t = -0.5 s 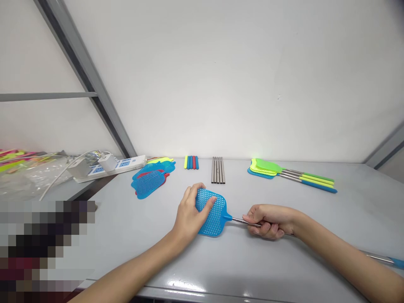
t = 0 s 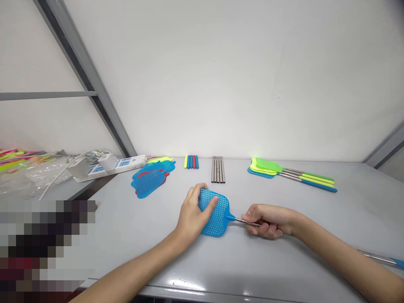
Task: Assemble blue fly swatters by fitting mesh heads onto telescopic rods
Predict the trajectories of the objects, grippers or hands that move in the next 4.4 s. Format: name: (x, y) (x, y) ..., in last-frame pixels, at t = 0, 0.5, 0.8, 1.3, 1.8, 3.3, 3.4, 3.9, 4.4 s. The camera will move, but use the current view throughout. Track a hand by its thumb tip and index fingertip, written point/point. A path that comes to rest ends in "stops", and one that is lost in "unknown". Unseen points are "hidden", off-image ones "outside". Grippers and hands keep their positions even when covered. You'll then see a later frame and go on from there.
blue telescopic fly swatter: (249, 223) (253, 218) (242, 206) (251, 202) (247, 201) (245, 201) stops
left hand: (214, 196)/(209, 189) (209, 189)/(205, 183) (202, 183)/(198, 179) (199, 181)/(196, 177) (193, 182)/(190, 180) (196, 183)/(196, 176) (201, 185)/(199, 177) (216, 203)/(217, 202) (214, 201)/(216, 204)
right hand: (241, 218)/(256, 233) (242, 204)/(243, 226) (249, 205)/(251, 219) (261, 206)/(270, 212) (259, 202)/(270, 211) (253, 202)/(261, 215) (253, 202)/(261, 215) (250, 198)/(260, 216) (250, 196)/(260, 216)

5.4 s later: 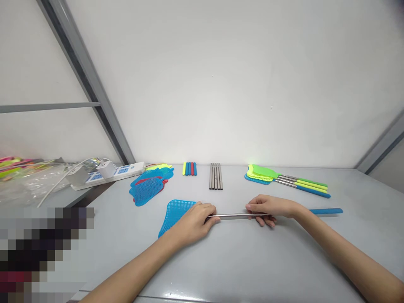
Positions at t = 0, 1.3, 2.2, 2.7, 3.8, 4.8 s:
blue telescopic fly swatter: (241, 215) (240, 208) (240, 211) (240, 217) (239, 224) (237, 225)
left hand: (219, 218)/(215, 223) (213, 210)/(208, 217) (214, 213)/(211, 222) (217, 224)/(214, 228) (216, 230)/(218, 231) (229, 229)/(221, 234)
right hand: (248, 206)/(256, 219) (263, 190)/(267, 199) (257, 212)/(262, 219) (251, 217)/(258, 230) (245, 223)/(256, 234) (239, 219)/(244, 239)

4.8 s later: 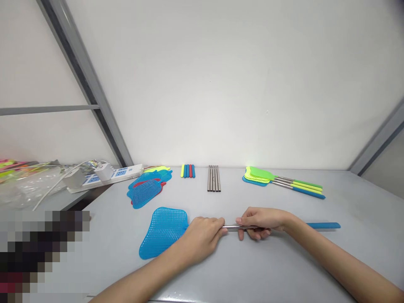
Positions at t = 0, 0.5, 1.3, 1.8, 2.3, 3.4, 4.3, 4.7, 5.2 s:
left hand: (227, 230)/(220, 236) (221, 225)/(213, 231) (219, 230)/(211, 237) (223, 233)/(215, 241) (229, 235)/(220, 244) (229, 226)/(215, 236) (220, 221)/(209, 228) (220, 226)/(206, 228) (217, 223)/(203, 232)
right hand: (238, 220)/(242, 241) (247, 224)/(252, 234) (243, 227)/(254, 236) (242, 231)/(252, 241) (241, 232)/(252, 244) (239, 224)/(249, 241) (247, 222)/(254, 233) (238, 228)/(241, 247) (235, 229)/(242, 241)

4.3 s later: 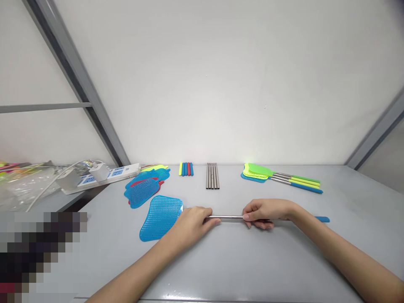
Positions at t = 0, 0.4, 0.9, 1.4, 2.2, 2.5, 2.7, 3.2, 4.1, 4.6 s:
blue telescopic fly swatter: (232, 217) (231, 224) (228, 223) (228, 225) (230, 226) (230, 224) (230, 224) (229, 224) (235, 217) (236, 220)
left hand: (219, 219)/(208, 226) (219, 224)/(205, 226) (216, 221)/(202, 230) (220, 222)/(206, 236) (225, 224)/(211, 237) (226, 221)/(211, 234) (225, 220)/(211, 233) (225, 221)/(210, 232) (221, 219)/(216, 224) (222, 223)/(214, 231)
right hand: (246, 219)/(253, 229) (237, 225)/(241, 244) (234, 226)/(241, 238) (235, 229)/(243, 242) (232, 231)/(239, 243) (232, 227)/(238, 241) (232, 227)/(238, 241) (232, 227)/(238, 240) (242, 218)/(248, 232) (241, 218)/(248, 231)

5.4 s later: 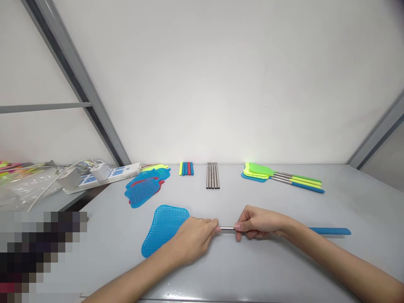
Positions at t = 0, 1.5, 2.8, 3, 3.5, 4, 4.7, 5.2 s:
blue telescopic fly swatter: (232, 228) (231, 231) (230, 217) (230, 218) stops
left hand: (220, 229)/(213, 237) (224, 228)/(216, 239) (213, 222)/(206, 229) (214, 223)/(207, 230) (215, 224)/(208, 230) (216, 221)/(207, 231) (217, 221)/(209, 229) (220, 228)/(225, 221)
right hand: (235, 228)/(238, 242) (233, 230)/(236, 245) (247, 216)/(259, 224) (244, 218)/(256, 226) (242, 221)/(253, 229) (242, 218)/(247, 225) (241, 207)/(248, 218) (240, 207)/(245, 219)

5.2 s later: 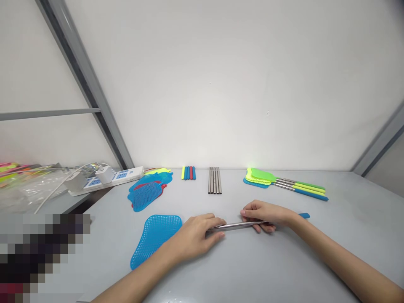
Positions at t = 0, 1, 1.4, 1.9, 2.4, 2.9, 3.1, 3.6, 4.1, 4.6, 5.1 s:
blue telescopic fly swatter: (231, 226) (230, 225) (231, 223) (226, 210) (224, 209) (211, 239) (219, 229) (229, 198) (247, 190) (245, 205) (245, 208)
left hand: (223, 233)/(228, 227) (222, 227)/(222, 234) (221, 218)/(219, 230) (232, 227)/(234, 229) (176, 184)/(193, 186) (178, 187)/(183, 193) (171, 189)/(178, 191) (173, 185)/(180, 181) (198, 183)/(208, 178) (202, 195)/(208, 190) (203, 200)/(210, 195)
right hand: (243, 213)/(248, 225) (241, 213)/(247, 225) (242, 213)/(248, 225) (243, 214)/(246, 223) (243, 217)/(240, 224) (225, 257)/(210, 249) (227, 229)/(213, 234) (242, 213)/(232, 195) (267, 182)/(272, 189) (266, 194)/(269, 206) (265, 197)/(266, 212)

